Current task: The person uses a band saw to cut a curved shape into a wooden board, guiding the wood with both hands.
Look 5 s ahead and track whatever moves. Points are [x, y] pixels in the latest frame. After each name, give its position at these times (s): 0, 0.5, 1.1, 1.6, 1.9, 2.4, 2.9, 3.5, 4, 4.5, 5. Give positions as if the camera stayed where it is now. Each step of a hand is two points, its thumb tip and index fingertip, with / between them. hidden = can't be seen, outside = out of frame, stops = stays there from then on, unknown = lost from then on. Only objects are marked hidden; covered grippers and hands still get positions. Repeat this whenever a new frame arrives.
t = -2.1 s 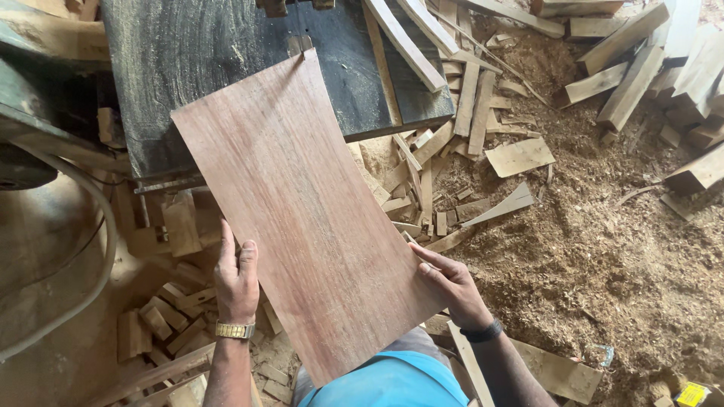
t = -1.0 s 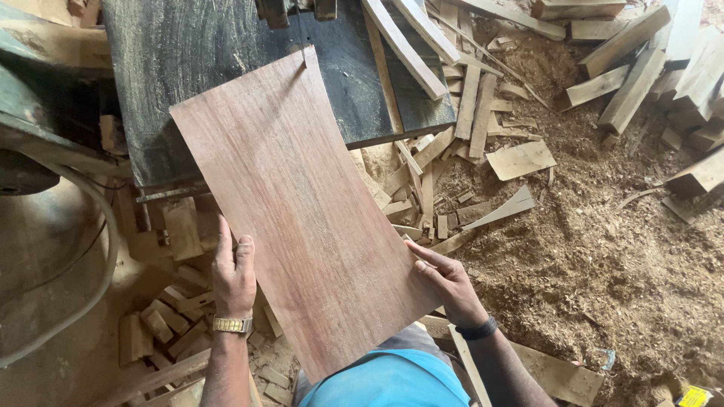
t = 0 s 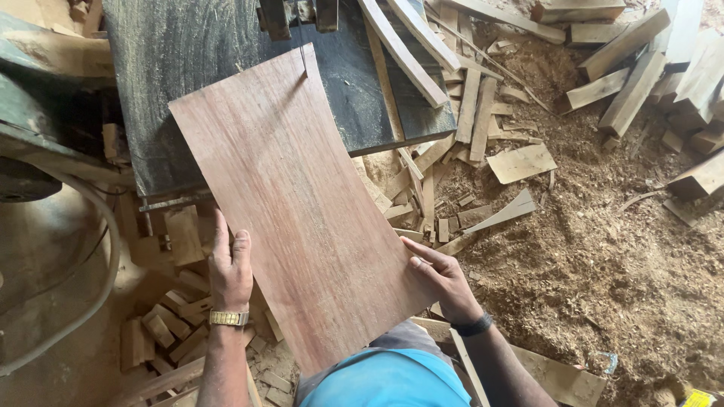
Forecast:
wide reddish wooden board: [302, 208] [300, 210] [295, 204] [295, 200] [293, 196] [292, 190] [290, 187] [287, 181] [284, 172] [281, 171] [279, 175]
left hand: [242, 232]/[215, 210] [240, 236]/[212, 211] [235, 229]/[211, 205] [236, 219]/[210, 195] [235, 218]/[208, 193] [235, 209]/[205, 187] [245, 227]/[213, 206] [255, 260]/[227, 235] [250, 251]/[224, 225] [245, 245]/[220, 219] [242, 246]/[216, 218]
right hand: [414, 262]/[403, 241] [412, 268]/[403, 247] [407, 261]/[398, 241] [406, 257]/[396, 236] [405, 254]/[395, 233] [404, 249]/[395, 228] [402, 244]/[393, 224] [396, 237]/[388, 217] [392, 230]/[384, 209] [387, 231]/[380, 209] [385, 236]/[379, 212]

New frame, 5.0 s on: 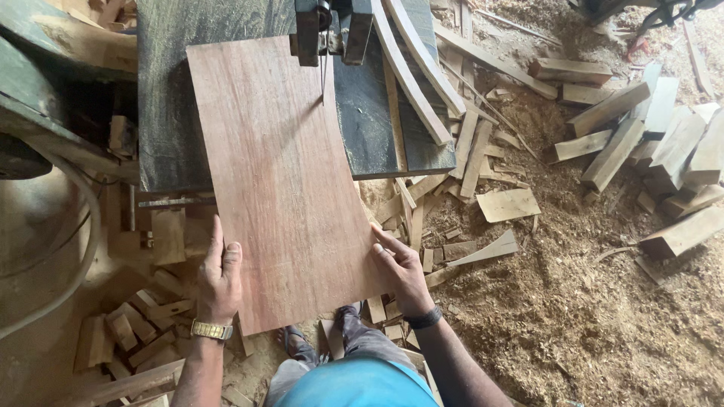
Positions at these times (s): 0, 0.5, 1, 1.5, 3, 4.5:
wide reddish wooden board: [281, 180] [278, 182] [278, 170] [278, 163] [276, 143] [273, 141]
left hand: [234, 245]/[212, 215] [228, 245]/[206, 215] [227, 231]/[206, 202] [228, 225]/[207, 196] [224, 200]/[205, 173] [217, 202]/[195, 179]
right hand: [376, 249]/[372, 226] [370, 252]/[369, 228] [369, 240]/[366, 217] [370, 235]/[366, 212] [365, 216]/[364, 195] [356, 218]/[356, 194]

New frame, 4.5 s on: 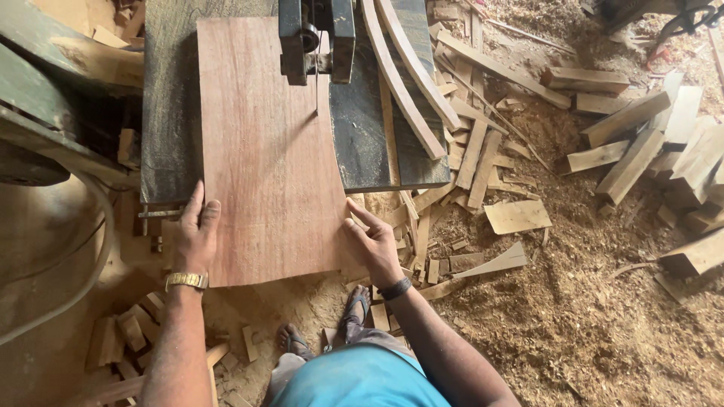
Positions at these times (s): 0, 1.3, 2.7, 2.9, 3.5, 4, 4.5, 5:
wide reddish wooden board: [270, 148] [250, 136] [249, 122] [250, 120] [252, 111] [250, 110] stops
left hand: [217, 205]/[198, 183] [206, 226]/[188, 199] [202, 210]/[184, 183] [201, 209]/[183, 184] [233, 232]/[196, 177] [239, 252]/[209, 185] [240, 253]/[206, 188] [238, 246]/[206, 182]
right hand: [348, 224]/[350, 200] [340, 260]/[338, 224] [334, 250]/[336, 211] [334, 249]/[335, 209] [328, 245]/[333, 204] [327, 241]/[331, 202] stops

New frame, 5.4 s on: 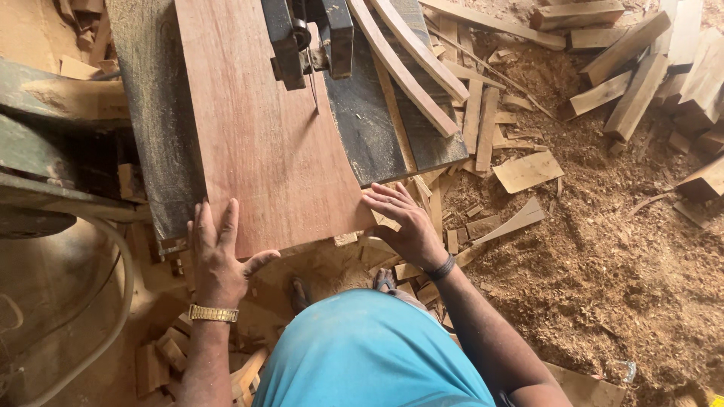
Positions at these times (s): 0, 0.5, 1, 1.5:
wide reddish wooden board: [264, 112] [265, 108] [266, 100] [266, 92]
left hand: [279, 259]/[233, 199] [277, 256]/[231, 196] [274, 247]/[227, 186] [274, 240]/[228, 178]

